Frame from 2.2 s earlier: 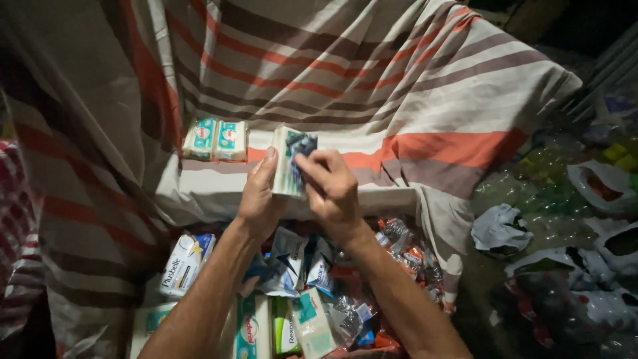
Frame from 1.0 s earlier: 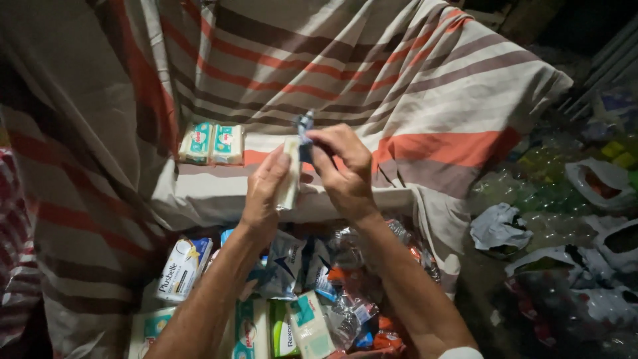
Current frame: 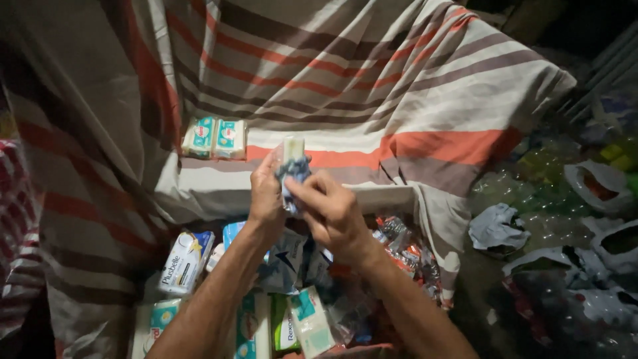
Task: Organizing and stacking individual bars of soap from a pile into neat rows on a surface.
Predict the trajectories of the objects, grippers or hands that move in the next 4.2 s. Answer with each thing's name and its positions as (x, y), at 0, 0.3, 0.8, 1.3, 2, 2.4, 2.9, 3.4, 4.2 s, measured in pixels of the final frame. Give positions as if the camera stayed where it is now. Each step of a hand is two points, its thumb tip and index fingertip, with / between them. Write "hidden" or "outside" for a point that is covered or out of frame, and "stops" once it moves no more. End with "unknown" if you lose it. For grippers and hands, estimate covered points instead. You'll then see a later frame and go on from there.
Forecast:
blue cloth rag: (294, 177) (330, 153) (315, 154) (312, 187) (306, 179) (306, 175) (324, 134) (324, 145) (317, 150)
cream soap bar in teal-labelled wrapper: (293, 162) (299, 179) (307, 187) (297, 174) (281, 165) (279, 159) (303, 168) (295, 158) (291, 158)
left hand: (283, 153)/(293, 142) (286, 156)/(298, 148) (301, 158)/(305, 151) (286, 149)/(289, 140) (269, 144)/(263, 144) (265, 151)/(260, 152) (311, 163)/(298, 149) (293, 154)/(284, 152) (286, 156)/(279, 141)
right hand: (298, 202)/(285, 182) (341, 164)/(332, 153) (309, 142)/(301, 136) (313, 210)/(306, 193) (308, 190)/(307, 184) (301, 179)/(309, 171) (321, 137)/(325, 128) (327, 153)/(330, 139) (316, 161)/(313, 154)

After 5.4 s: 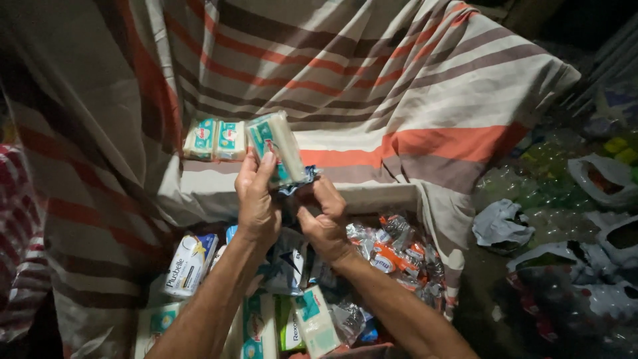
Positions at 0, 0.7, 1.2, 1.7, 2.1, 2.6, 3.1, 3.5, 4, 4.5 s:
blue cloth rag: (299, 183) (335, 153) (338, 152) (339, 144) (324, 172) (319, 181) (304, 165) (318, 186) (334, 169) (328, 152)
cream soap bar in teal-labelled wrapper: (276, 150) (296, 154) (313, 164) (325, 168) (307, 162) (298, 161) (279, 148) (284, 149) (304, 163) (315, 174)
left hand: (274, 153)/(269, 141) (308, 169)/(264, 135) (319, 186)/(300, 146) (328, 186)/(321, 152) (305, 171)/(312, 155) (301, 165)/(299, 145) (291, 160)/(283, 146) (290, 156)/(281, 143) (303, 171)/(300, 151) (311, 176)/(320, 157)
right hand: (301, 202)/(300, 197) (328, 162)/(336, 165) (344, 154)/(339, 151) (350, 147)/(343, 138) (328, 159)/(320, 155) (319, 174)/(311, 171) (308, 178)/(309, 161) (322, 173)/(307, 173) (334, 167)/(326, 156) (335, 153)/(319, 144)

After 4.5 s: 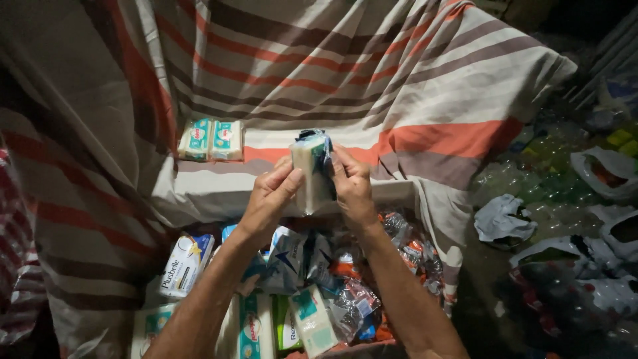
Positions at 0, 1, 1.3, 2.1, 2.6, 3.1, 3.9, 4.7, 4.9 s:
blue cloth rag: (321, 150) (319, 174) (334, 141) (336, 150) (324, 154) (321, 157) (319, 158) stops
cream soap bar in teal-labelled wrapper: (309, 172) (304, 158) (324, 180) (262, 145) (191, 161) (190, 160) (188, 129) (188, 124) (184, 124)
left hand: (304, 174)/(314, 155) (294, 177)/(295, 147) (300, 201)/(330, 165) (275, 173)/(254, 145) (209, 169)/(181, 161) (212, 168)/(183, 166) (202, 152)/(192, 141) (197, 147)/(183, 126) (204, 148)/(177, 121)
right hand: (329, 151)/(312, 141) (323, 163)/(310, 162) (334, 159)/(328, 155) (334, 156)/(327, 157) (327, 163)/(319, 161) (329, 166)/(317, 159) (326, 167)/(316, 163) stops

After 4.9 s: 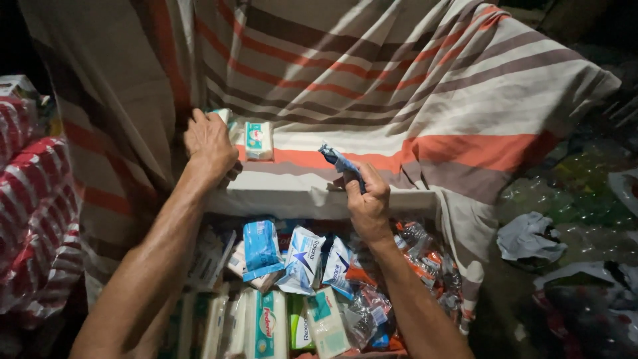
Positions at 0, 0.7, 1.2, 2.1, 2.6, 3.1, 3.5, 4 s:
blue cloth rag: (340, 162) (340, 164) (342, 164) (343, 164) (348, 161) (328, 154) (322, 160) (308, 170)
cream soap bar in teal-labelled wrapper: (266, 323) (266, 323) (266, 323) (266, 323) (290, 169) (309, 172) (302, 168) (298, 158)
left hand: (232, 147)/(209, 119) (262, 153)/(259, 150) (262, 168)/(260, 159) (275, 319)/(245, 260) (280, 154)/(305, 147) (305, 157)/(318, 149) (308, 153)/(297, 135) (297, 140)/(295, 132)
right hand: (349, 172)/(340, 168) (349, 173)/(339, 169) (348, 176)/(338, 171) (347, 172)/(341, 171) (353, 168)/(347, 163) (327, 172)/(331, 144) (334, 184)/(330, 158) (315, 189)/(309, 167)

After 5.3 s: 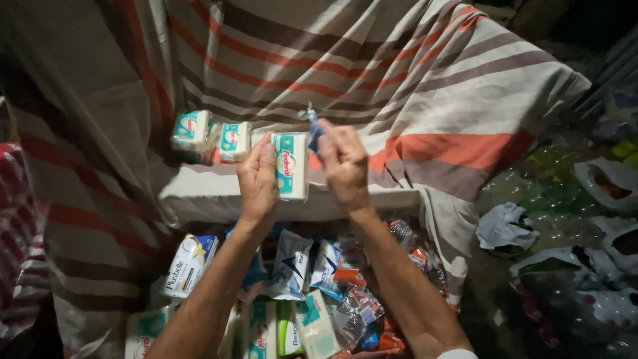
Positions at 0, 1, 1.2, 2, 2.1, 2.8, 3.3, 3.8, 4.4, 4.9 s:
blue cloth rag: (314, 130) (307, 146) (306, 184) (308, 152) (304, 177) (341, 143) (318, 133) (326, 152) (325, 124) (320, 168)
cream soap bar in teal-labelled wrapper: (289, 166) (284, 165) (284, 164) (287, 167) (284, 165) (310, 151) (306, 162) (297, 152) (302, 151) (298, 147)
left hand: (270, 144)/(272, 132) (265, 144)/(266, 128) (262, 142)/(265, 128) (272, 147)/(274, 133) (264, 144)/(265, 130) (289, 158)/(258, 123) (313, 160)/(307, 146) (296, 149)/(293, 135) (307, 157)/(300, 148) (299, 151)/(295, 146)
right hand: (323, 138)/(320, 120) (305, 164)/(301, 138) (306, 210)/(299, 188) (311, 149)/(306, 137) (304, 175)/(299, 166) (330, 141)/(327, 129) (326, 126)/(319, 114) (330, 157)/(338, 135) (329, 135)/(330, 125) (322, 177)/(317, 168)

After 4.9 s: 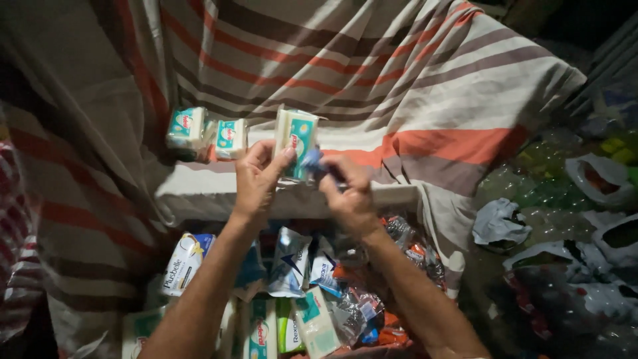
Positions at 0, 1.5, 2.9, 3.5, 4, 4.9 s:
blue cloth rag: (317, 165) (320, 104) (281, 168) (289, 114) (285, 169) (287, 164)
cream soap bar in teal-labelled wrapper: (295, 144) (298, 148) (277, 140) (275, 149) (265, 144) (262, 150)
left hand: (296, 148)/(292, 143) (293, 149)/(298, 140) (265, 141)/(281, 143) (264, 135)/(285, 141) (254, 135)/(279, 134) (266, 135)/(270, 126)
right hand: (320, 174)/(315, 165) (327, 114)/(322, 107) (289, 183)/(283, 167) (300, 125)/(293, 108) (292, 181)/(286, 163) (287, 161)/(279, 155)

